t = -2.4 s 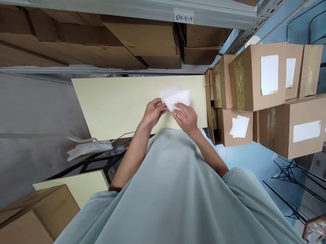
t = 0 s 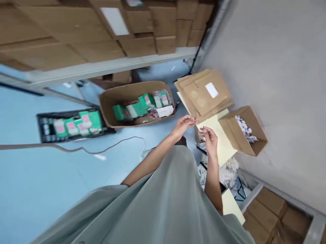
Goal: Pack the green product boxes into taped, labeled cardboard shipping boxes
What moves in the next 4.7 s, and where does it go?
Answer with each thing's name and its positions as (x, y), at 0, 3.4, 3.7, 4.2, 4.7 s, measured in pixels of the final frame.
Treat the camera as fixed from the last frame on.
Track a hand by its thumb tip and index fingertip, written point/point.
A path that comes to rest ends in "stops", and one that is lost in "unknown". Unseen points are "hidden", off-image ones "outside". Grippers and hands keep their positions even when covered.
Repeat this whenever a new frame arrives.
green product box: hidden (180, 172) (198, 218) outside outside
left hand: (196, 122)/(193, 121) (170, 184)/(175, 166) (184, 219)/(190, 197) outside/(211, 227) outside/(229, 241)
right hand: (204, 129)/(202, 128) (197, 181)/(196, 174) (212, 242)/(210, 228) outside outside

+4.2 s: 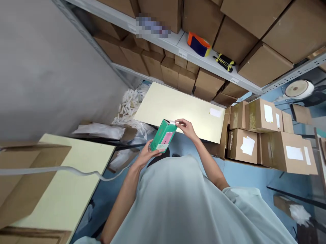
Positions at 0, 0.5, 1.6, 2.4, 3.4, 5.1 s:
green product box: (163, 136) (160, 109) (174, 107) (167, 97) (149, 93) (162, 93)
left hand: (163, 149)/(157, 140) (155, 119)/(157, 116) (167, 116)/(169, 114) (160, 106)/(166, 106) (138, 100)/(150, 101) (149, 102)/(158, 103)
right hand: (173, 122)/(174, 123) (168, 96)/(167, 97) (182, 90)/(180, 95) (175, 82)/(176, 85) (148, 73)/(155, 76) (164, 72)/(170, 78)

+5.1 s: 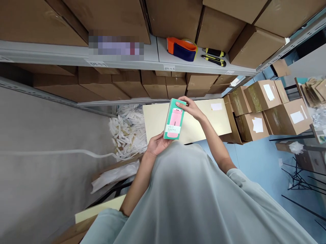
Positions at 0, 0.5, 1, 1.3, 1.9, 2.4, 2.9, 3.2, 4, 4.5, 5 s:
green product box: (175, 119) (168, 130) (171, 113) (176, 111) (167, 126) (158, 119) (156, 117) (149, 114) (151, 116) stops
left hand: (164, 132)/(169, 126) (164, 117)/(168, 119) unknown
right hand: (175, 103)/(178, 103) (168, 142)/(166, 137) (167, 117)/(168, 109) (178, 93)/(180, 99) (164, 114)/(168, 118) (143, 110)/(148, 104) (137, 112)/(144, 102) (131, 131)/(134, 116) outside outside outside

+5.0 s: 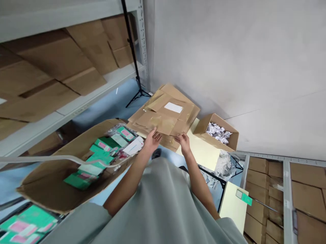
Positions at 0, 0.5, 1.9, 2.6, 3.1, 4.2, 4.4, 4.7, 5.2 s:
brown cardboard shipping box: (168, 117) (199, 111) outside (255, 243) outside outside outside outside outside
left hand: (158, 128)/(156, 130) (186, 126)/(186, 125) (257, 227)/(259, 225) (256, 232)/(259, 229) outside/(256, 242) (258, 241)/(257, 238) (256, 240)/(254, 236) (260, 240)/(258, 236) (255, 241)/(254, 237)
right hand: (176, 134)/(180, 137) (202, 155)/(201, 156) outside outside outside outside outside outside outside

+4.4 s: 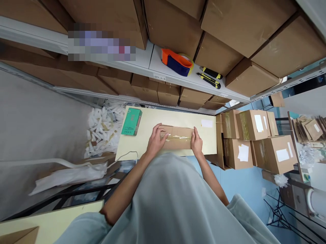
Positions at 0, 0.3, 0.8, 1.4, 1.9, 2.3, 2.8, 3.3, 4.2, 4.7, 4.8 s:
brown cardboard shipping box: (177, 138) (176, 126) (177, 134) (179, 131) (173, 136) (173, 133) stops
orange and blue tape dispenser: (177, 63) (177, 63) (177, 63) (177, 63) (177, 63) (177, 63) (171, 60) (173, 61) (170, 121) (155, 139) (156, 139)
left hand: (167, 133)/(165, 132) (168, 121)/(165, 120) (169, 131)/(167, 129) (169, 126)/(165, 120) (165, 132)/(162, 125) (165, 129)/(161, 122) (173, 80)/(171, 70) (161, 90)/(162, 80) (155, 141)/(158, 137) (132, 140)/(135, 133) (134, 140)/(136, 137)
right hand: (193, 133)/(193, 127) (193, 120)/(193, 116) (193, 132)/(193, 127) (195, 128)/(197, 123) (188, 133)/(189, 127) (186, 128)/(187, 124) (180, 71)/(180, 59) (179, 72)/(179, 63) (159, 134)/(161, 129) (160, 150)/(162, 142) (161, 150)/(163, 144)

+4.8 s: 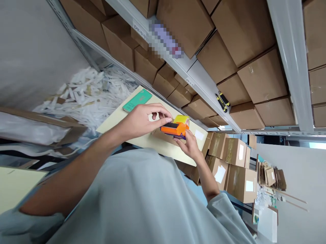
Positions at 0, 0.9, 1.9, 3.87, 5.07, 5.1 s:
orange and blue tape dispenser: (175, 127) (183, 138) (178, 133) (193, 146) (205, 80) (205, 80)
left hand: (173, 119)/(169, 118) (158, 122)/(154, 127) (157, 126)/(156, 126) (159, 129)/(158, 128) (172, 109)/(174, 103) (168, 112)/(170, 106)
right hand: (173, 138)/(173, 135) (184, 142)/(187, 144) (175, 134)/(181, 137) (189, 148)/(189, 148) (204, 99)/(208, 93) (201, 105)/(205, 99)

